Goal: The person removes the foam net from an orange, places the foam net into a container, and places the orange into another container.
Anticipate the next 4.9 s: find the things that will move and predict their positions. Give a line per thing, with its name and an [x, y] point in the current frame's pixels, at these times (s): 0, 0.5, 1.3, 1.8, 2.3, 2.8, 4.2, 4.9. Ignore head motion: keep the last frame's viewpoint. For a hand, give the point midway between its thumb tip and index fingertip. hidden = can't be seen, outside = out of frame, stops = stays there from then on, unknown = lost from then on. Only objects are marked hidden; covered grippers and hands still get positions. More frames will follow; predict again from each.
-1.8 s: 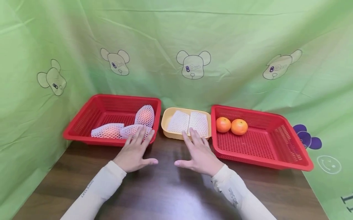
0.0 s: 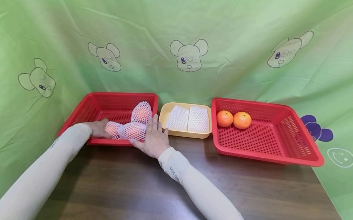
orange: [111, 130] [98, 123] [90, 134] [131, 159] [173, 179] [175, 180] [182, 180] [199, 171]
white foam net: [114, 130] [101, 123] [94, 134] [134, 160] [176, 180] [175, 179] [177, 179] [175, 173]
left hand: [112, 130] [98, 121] [96, 134] [138, 159] [179, 179] [180, 177] [173, 180] [168, 174]

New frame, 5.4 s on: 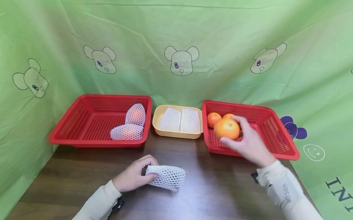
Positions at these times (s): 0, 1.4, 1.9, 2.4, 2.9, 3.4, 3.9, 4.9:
orange: [227, 130] hidden [246, 124] stops
white foam net: [166, 177] [160, 183] [161, 182] [160, 182] [160, 182] [160, 182] [163, 179] [161, 127]
left hand: [160, 175] [160, 171] [161, 169] [161, 169] [161, 169] [163, 170] [167, 166] [168, 116]

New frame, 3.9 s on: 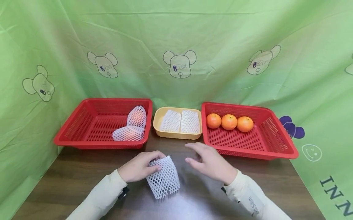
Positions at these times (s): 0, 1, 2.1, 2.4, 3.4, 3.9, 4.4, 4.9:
white foam net: [163, 178] [161, 128] [174, 121] [174, 121] [167, 120] stops
white foam net: [129, 134] [129, 134] [129, 134] [129, 134] [129, 134] [135, 131] stops
left hand: [167, 166] [167, 117] [176, 124] [176, 124] [144, 125] [136, 133] [136, 134] [135, 130]
right hand: [189, 153] [187, 167] [188, 182] [188, 182] [187, 183] [164, 151] [141, 131] [140, 131]

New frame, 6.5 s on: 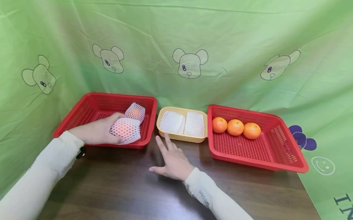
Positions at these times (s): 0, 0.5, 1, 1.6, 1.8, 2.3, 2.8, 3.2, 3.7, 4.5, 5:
orange: [124, 130] [159, 166] [175, 174] [173, 175] [173, 173] [172, 173] [180, 171] [186, 175] [186, 177] [190, 180] [204, 186]
white foam net: [125, 131] [162, 167] [177, 174] [171, 175] [171, 173] [169, 174] [173, 169] [166, 132] [175, 120] [176, 122] [173, 121]
left hand: [127, 131] [164, 167] [180, 174] [167, 174] [168, 174] [167, 174] [166, 163] [169, 118] [181, 106] [181, 127] [211, 131]
right hand: [156, 153] [185, 167] [178, 186] [191, 179] [188, 175] [181, 180] [183, 176] [187, 176] [187, 178] [191, 181] [204, 186]

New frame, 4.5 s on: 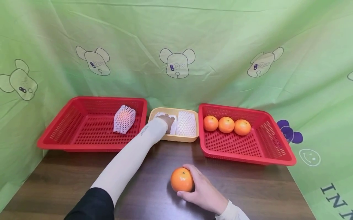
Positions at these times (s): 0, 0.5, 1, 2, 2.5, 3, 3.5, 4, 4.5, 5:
orange: [182, 181] [196, 185] [225, 167] [214, 144] [211, 136] stops
left hand: [173, 127] [203, 130] [214, 138] unknown
right hand: [184, 181] [197, 185] [225, 167] unknown

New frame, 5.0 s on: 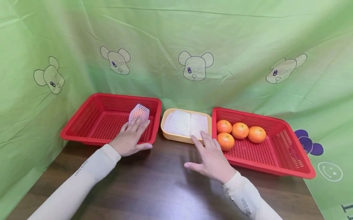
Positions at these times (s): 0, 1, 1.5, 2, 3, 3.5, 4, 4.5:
orange: [140, 115] [140, 114] [140, 115] [142, 112] [137, 103] [131, 104] [157, 153] [183, 180]
white foam net: [139, 116] [141, 116] [140, 117] [143, 115] [140, 103] [135, 104] [160, 153] [185, 181]
left hand: [153, 134] [138, 117] [139, 114] [142, 110] [140, 102] [134, 107] [162, 156] [186, 183]
right hand: [192, 151] [147, 133] [147, 133] [146, 133] [147, 133] [149, 134] [180, 154] [193, 178]

